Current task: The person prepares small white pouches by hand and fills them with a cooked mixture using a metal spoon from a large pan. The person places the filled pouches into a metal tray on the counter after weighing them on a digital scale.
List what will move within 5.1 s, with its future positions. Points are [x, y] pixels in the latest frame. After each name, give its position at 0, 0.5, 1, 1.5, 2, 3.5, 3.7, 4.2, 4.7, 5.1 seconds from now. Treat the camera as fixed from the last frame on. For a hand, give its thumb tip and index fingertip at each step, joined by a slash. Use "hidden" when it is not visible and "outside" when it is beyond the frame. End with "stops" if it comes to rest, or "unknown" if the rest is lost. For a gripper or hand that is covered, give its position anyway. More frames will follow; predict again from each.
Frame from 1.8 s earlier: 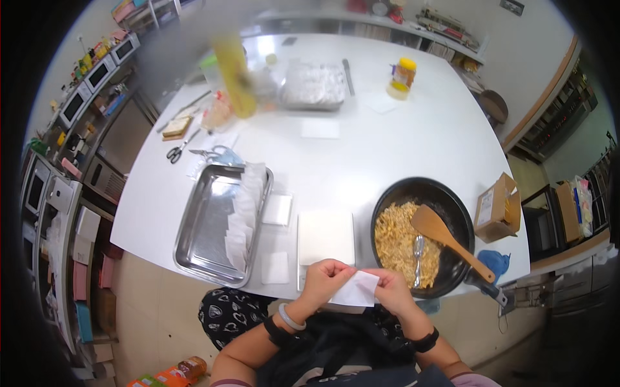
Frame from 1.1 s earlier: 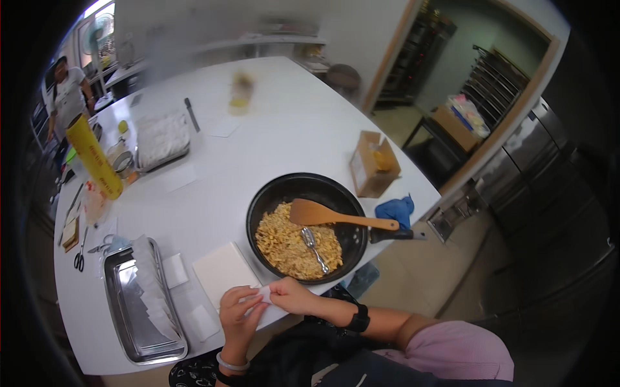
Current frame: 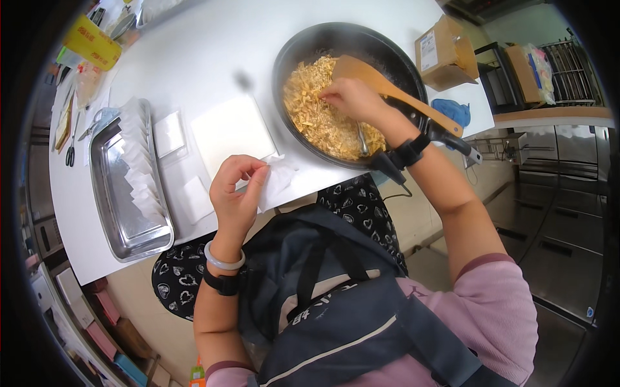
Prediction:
small white pouch: [277, 179] [280, 179] [278, 180] [277, 181] [279, 181] [282, 193] [279, 191] [297, 198] [311, 211] [308, 205]
left hand: [262, 167]/[260, 166] [263, 166]/[261, 166] [263, 165]/[261, 164] [263, 167]/[260, 166] [265, 168]/[262, 167] [266, 168]/[266, 158] [262, 171]/[255, 158] [286, 197]/[279, 181] [309, 207]/[305, 193] [299, 195]/[293, 188]
right hand: [328, 96]/[323, 94] [326, 100]/[323, 94] [345, 93]/[334, 91] [328, 114]/[320, 103] [357, 119]/[355, 116] [283, 196]/[286, 187] [284, 194]/[286, 190] [316, 190]/[311, 193] [316, 200]/[318, 201] [313, 198]/[316, 193]

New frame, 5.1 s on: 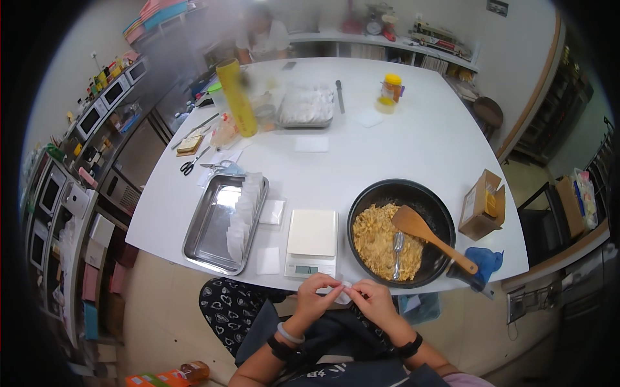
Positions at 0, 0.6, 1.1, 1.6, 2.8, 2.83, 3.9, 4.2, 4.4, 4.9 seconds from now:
small white pouch: [342, 294] [339, 296] [341, 285] [344, 304] [346, 311] [346, 311] [342, 287] [341, 285] [344, 286] [347, 272]
metal spoon: [397, 253] [397, 253] [397, 253] [397, 253] [397, 253] [397, 253] [400, 251] [411, 243] [409, 238] [401, 253]
left hand: [339, 285]/[338, 279] [339, 286]/[338, 282] [341, 287]/[339, 284] [332, 285]/[327, 289] [344, 305]/[350, 296] [342, 305]/[350, 296] [335, 276]/[334, 271] [334, 276]/[334, 273] [338, 276]/[338, 273] [343, 263]/[343, 259]
right hand: [347, 290]/[351, 289] [346, 295]/[348, 293] [347, 287]/[345, 274] [349, 298]/[341, 285] [348, 302]/[338, 306] [347, 302]/[337, 306] [396, 261]/[406, 253] [414, 249]/[415, 247] [414, 243]/[414, 241] [406, 255]/[402, 255]

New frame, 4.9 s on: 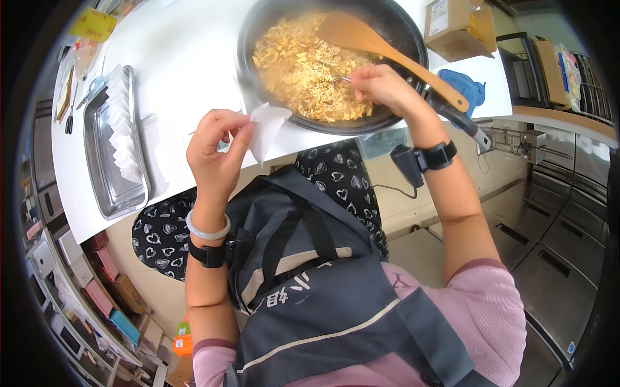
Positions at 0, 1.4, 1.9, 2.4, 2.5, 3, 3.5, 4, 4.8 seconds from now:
small white pouch: [266, 128] [337, 82] [223, 71] [199, 108] [199, 108] [199, 108] [199, 108] [210, 88] [308, 76]
metal spoon: [344, 78] [376, 74] [387, 67] [360, 81] [360, 81] [358, 82] [355, 81] [357, 79] [376, 55]
left hand: [248, 123]/[245, 118] [320, 85]/[319, 79] [206, 78]/[204, 74] [185, 96]/[184, 87] [180, 98]/[179, 87] [173, 103]/[172, 95] [193, 96]/[182, 88] [198, 93]/[196, 93] [289, 79]/[286, 74]
right hand: [351, 80]/[346, 80] [401, 96]/[402, 93] [399, 76]/[395, 72] [369, 84]/[363, 80] [369, 84]/[365, 83] [376, 85]/[367, 84] [377, 83]/[368, 83] [376, 84]/[367, 84] [396, 73]/[385, 64]

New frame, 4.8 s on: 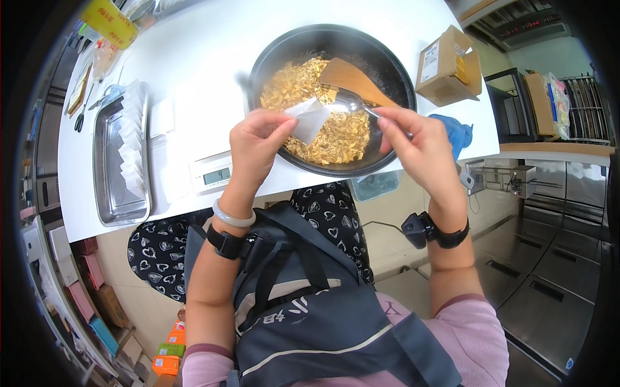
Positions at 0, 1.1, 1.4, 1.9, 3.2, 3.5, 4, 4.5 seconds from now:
small white pouch: [308, 120] [206, 135] [204, 144] [204, 144] [218, 131] [238, 123] [251, 114] [259, 122]
metal spoon: [364, 107] [363, 128] [362, 129] [362, 127] [332, 120] [340, 117] [335, 124] [333, 124]
left hand: [292, 122]/[290, 117] [198, 132]/[195, 131] [186, 134]/[184, 133] [175, 129]/[174, 126] [197, 129]/[200, 124] [216, 127]/[218, 120] [229, 121]/[236, 112] [236, 119]/[237, 115]
right hand: [384, 121]/[376, 112] [375, 137]/[372, 131] [372, 138]/[369, 131] [369, 135]/[367, 129] [342, 126]/[338, 118] [350, 124]/[346, 116] [346, 130]/[342, 123] [346, 129]/[342, 121]

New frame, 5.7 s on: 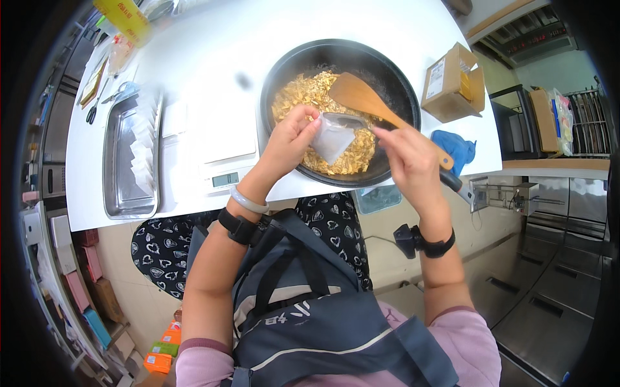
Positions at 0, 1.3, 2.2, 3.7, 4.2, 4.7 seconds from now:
small white pouch: [331, 138] [119, 220] [137, 191] [134, 200] stops
metal spoon: [366, 124] [346, 141] stops
left hand: [318, 120]/[320, 119] [134, 200]/[135, 192] [144, 183]/[139, 169] [120, 194]/[117, 191] [121, 191]/[117, 188] [118, 188]/[115, 185]
right hand: [389, 142]/[379, 128] [262, 197]/[259, 193] [300, 220]/[301, 213] [312, 192]/[314, 189] stops

